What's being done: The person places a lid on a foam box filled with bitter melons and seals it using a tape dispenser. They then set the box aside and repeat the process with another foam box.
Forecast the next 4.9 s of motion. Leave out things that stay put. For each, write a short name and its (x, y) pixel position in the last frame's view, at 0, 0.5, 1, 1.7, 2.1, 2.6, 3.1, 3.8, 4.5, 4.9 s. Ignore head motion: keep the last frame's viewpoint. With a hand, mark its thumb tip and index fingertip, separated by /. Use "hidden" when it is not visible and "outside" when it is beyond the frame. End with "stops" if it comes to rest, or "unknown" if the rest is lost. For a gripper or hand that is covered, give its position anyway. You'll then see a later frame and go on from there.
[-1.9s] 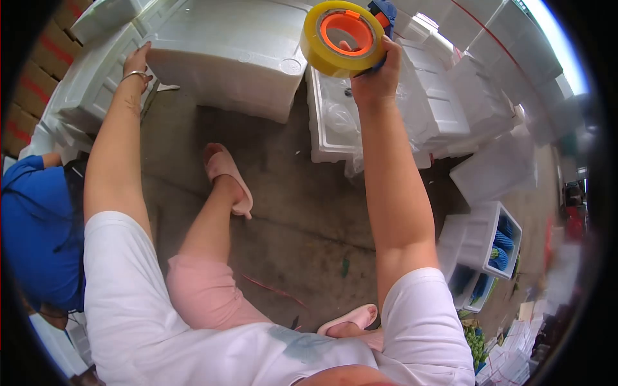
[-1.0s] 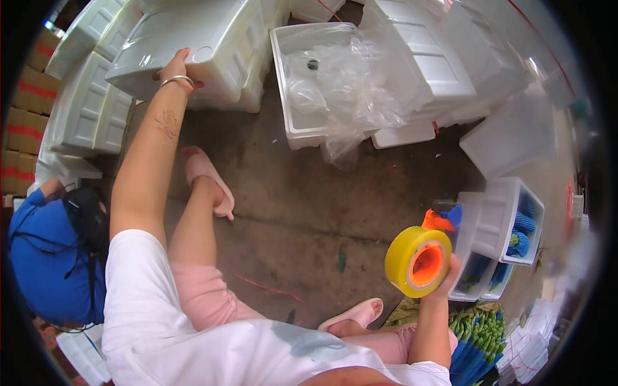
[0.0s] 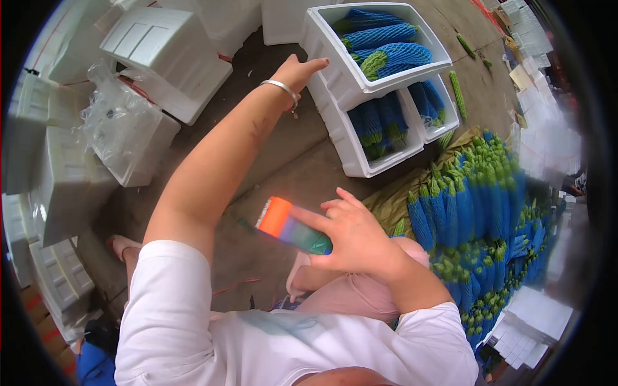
tape dispenser with yellow tape roll: (293, 227) (319, 197) (302, 256) (253, 173) (274, 234) (272, 205) (278, 182) (337, 217) (270, 218) (265, 200)
white foam box of bitter melons: (375, 53) (378, 55) (227, 166) (214, 202) (232, 219) (248, 230) (248, 230) (248, 230) (248, 230) hidden
white foam lid: (208, 92) (208, 92) (208, 92) (208, 92) (208, 92) (204, 91) (184, 75) (165, 260) (231, 243) (226, 231)
left hand: (324, 62)/(293, 61) (340, 47)/(327, 49) (154, 231)/(150, 215) (176, 255)/(172, 255) (173, 253)/(159, 246) (190, 118)/(185, 119) (163, 85)/(167, 91) (65, 305)/(73, 290) (169, 256)/(168, 252) (162, 241)/(156, 238)
right hand: (317, 252)/(297, 207) (342, 224)/(323, 179) (333, 269)/(300, 238) (265, 166)/(259, 163) (285, 234)/(288, 192) (293, 226)/(272, 180) (302, 205)/(281, 158) (360, 223)/(356, 166) (288, 214)/(283, 202) (279, 198)/(276, 185)

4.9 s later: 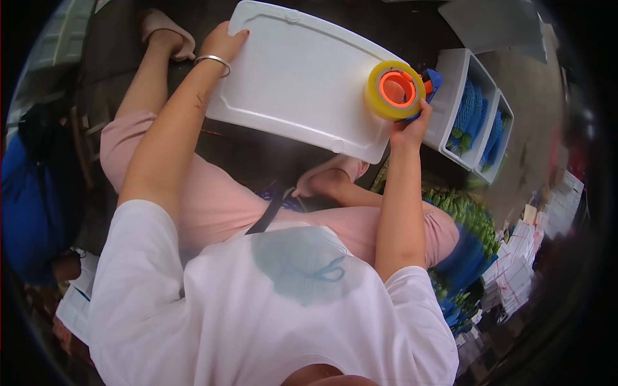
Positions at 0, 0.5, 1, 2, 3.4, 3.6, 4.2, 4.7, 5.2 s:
tape dispenser with yellow tape roll: (400, 90) (400, 82) (398, 91) (232, 58) (263, 57) (262, 57) (413, 121) (393, 93) (124, 33)
white foam box of bitter melons: hidden hidden hidden (309, 87) (305, 86) (310, 91) (309, 97) (301, 101) (178, 72)
white foam lid: (307, 82) (307, 83) (309, 85) (305, 81) (302, 83) (306, 83) (309, 91) (273, 94) (171, 98)
left hand: (248, 32)/(236, 27) (250, 34)/(233, 27) (244, 50)/(227, 50) (227, 49)/(224, 48) (238, 39)/(241, 51) (240, 31)/(243, 42) (245, 35)/(220, 45) (197, 31)/(184, 38) (143, 66)/(85, 55)
right hand: (422, 99)/(417, 90) (423, 91)/(415, 83) (420, 102)/(412, 93) (258, 83)/(231, 39) (285, 78)/(261, 44) (284, 78)/(262, 45) (427, 139)/(418, 113) (410, 121)/(397, 78) (114, 39)/outside

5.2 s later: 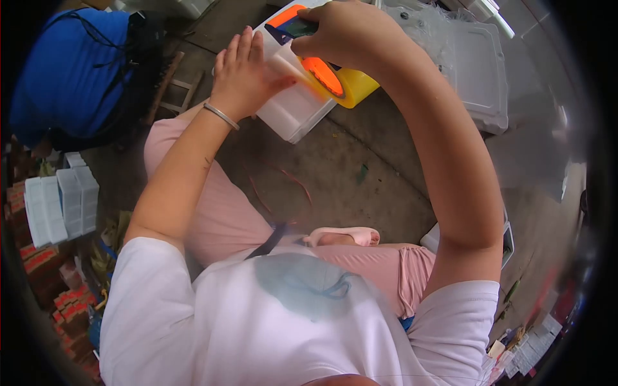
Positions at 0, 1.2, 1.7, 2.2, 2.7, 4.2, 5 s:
tape dispenser with yellow tape roll: (317, 56) (319, 90) (353, 120) (474, 196) (482, 231) (421, 102) (461, 166)
white foam box of bitter melons: (295, 96) (236, 59) (242, 62) (349, 96) (372, 148) (372, 148) (378, 167)
white foam lid: (278, 111) hidden hidden (307, 77) (373, 146) (373, 146) (380, 165)
left hand: (289, 78)/(258, 32) (198, 24)/(191, 12) (205, 29)/(200, 10) (370, 166)/(385, 157) (407, 261)/(414, 252) (336, 67)/(331, 68) (370, 94)/(368, 80)
right hand: (317, 57)/(323, 30) (328, 107)/(326, 88) (352, 110)/(348, 103) (492, 193)/(495, 168) (502, 245)/(493, 227) (424, 91)/(410, 86) (465, 149)/(455, 150)

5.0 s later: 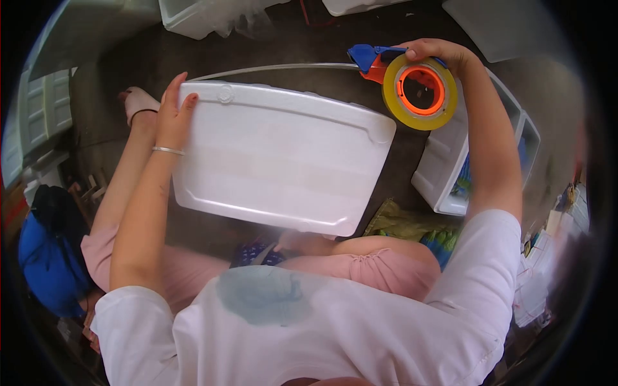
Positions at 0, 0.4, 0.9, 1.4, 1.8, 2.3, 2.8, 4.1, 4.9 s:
tape dispenser with yellow tape roll: (411, 85) (418, 143) (370, 252) (323, 256) (402, 101) (386, 178) (394, 110) (321, 225) (275, 269)
white foam box of bitter melons: (282, 159) (282, 160) (281, 162) (279, 162) (274, 113) (282, 154) (278, 131) (271, 166) (275, 169)
white foam lid: (282, 157) (283, 158) (282, 159) (280, 159) (274, 110) (283, 153) (278, 130) (271, 164) (276, 167)
left hand: (195, 94)/(185, 75) (192, 92)/(185, 77) (195, 84)/(185, 71) (193, 85)/(181, 73) (193, 131)/(181, 122) (194, 134)/(183, 123) (210, 127)/(197, 106) (250, 156)/(259, 154) (247, 151)/(252, 151)
right hand: (402, 57)/(389, 57) (427, 124)/(411, 118) (387, 254)/(382, 224) (343, 259)/(336, 244) (430, 94)/(412, 88) (414, 183)/(405, 172) (419, 103)/(404, 95) (333, 241)/(348, 216) (285, 263)/(277, 251)

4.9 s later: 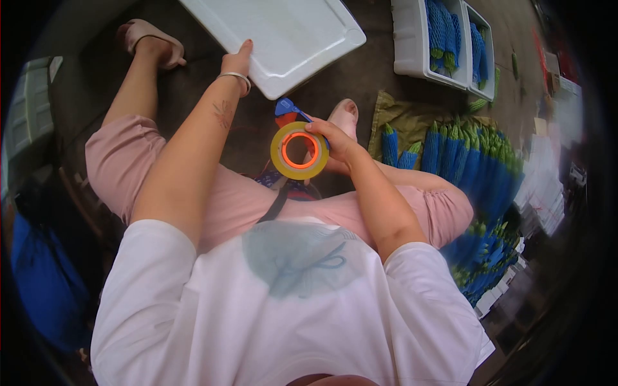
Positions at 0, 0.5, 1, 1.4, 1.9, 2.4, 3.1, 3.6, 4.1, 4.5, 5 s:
tape dispenser with yellow tape roll: (298, 144) (241, 149) (456, 108) (353, 102) (401, 130) (370, 147) (372, 112) (358, 109) (310, 42) (343, 111) outside
white foam box of bitter melons: (278, 31) (284, 37) (292, 35) (298, 48) (307, 87) (319, 101) (314, 51) (314, 51) (295, 72) (298, 51) outside
white foam lid: (278, 29) (284, 35) (291, 32) (298, 46) (304, 119) (309, 146) (315, 71) (315, 71) (297, 75) (302, 52) outside
left hand: (247, 40)/(248, 51) (244, 41)/(244, 55) (388, 61)/(379, 67) (265, 5)/(247, 2) (294, 89)/(279, 61) (305, 110)/(292, 103) (308, 2)/(299, 12) (273, 21)/(265, 17) (296, 127)/(289, 78) (284, 108)/(283, 53) outside
right hand: (308, 123)/(295, 122) (259, 163)/(244, 138) (484, 118)/(477, 82) (378, 99)/(379, 78) (410, 153)/(438, 99) (363, 187)/(399, 139) (367, 167)/(389, 97) (350, 142)/(369, 97) (299, 43)/(314, 27) (335, 131)/(352, 97) (295, 17)/outside

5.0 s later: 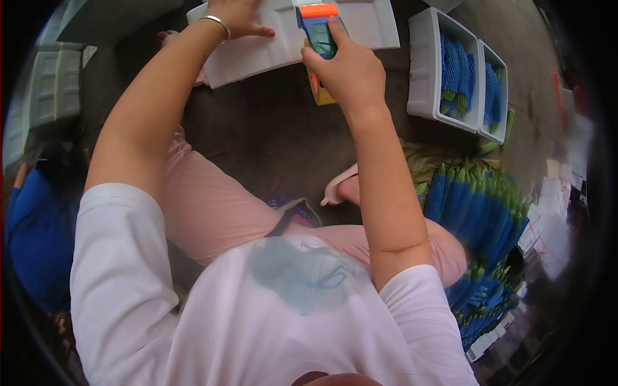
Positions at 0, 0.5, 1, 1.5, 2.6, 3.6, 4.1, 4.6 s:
tape dispenser with yellow tape roll: (320, 41) (308, 73) (399, 141) (403, 104) (370, 94) (352, 198) (386, 206) (453, 246)
white foam box of bitter melons: (295, 34) (299, 21) (308, 53) (306, 95) (289, 92) (301, 84) (317, 106) (323, 152)
white foam lid: (285, 8) (293, 10) (303, 14) (305, 93) (286, 90) (276, 125) (290, 153) (301, 220)
left hand: (270, 36)/outside (262, 13)/outside (281, 78)/(294, 44) (232, 70)/(216, 60) (233, 38)/(221, 41) (224, 50)/(229, 55) (269, 60)/(266, 48) (392, 183)/(369, 104)
right hand: (308, 60)/(330, 25) (305, 76)/(313, 58) (411, 126)/(401, 130) (426, 109)/(413, 97) (387, 92)/(392, 69) (377, 202)/(376, 162) (406, 216)/(420, 175) (459, 280)/(509, 219)

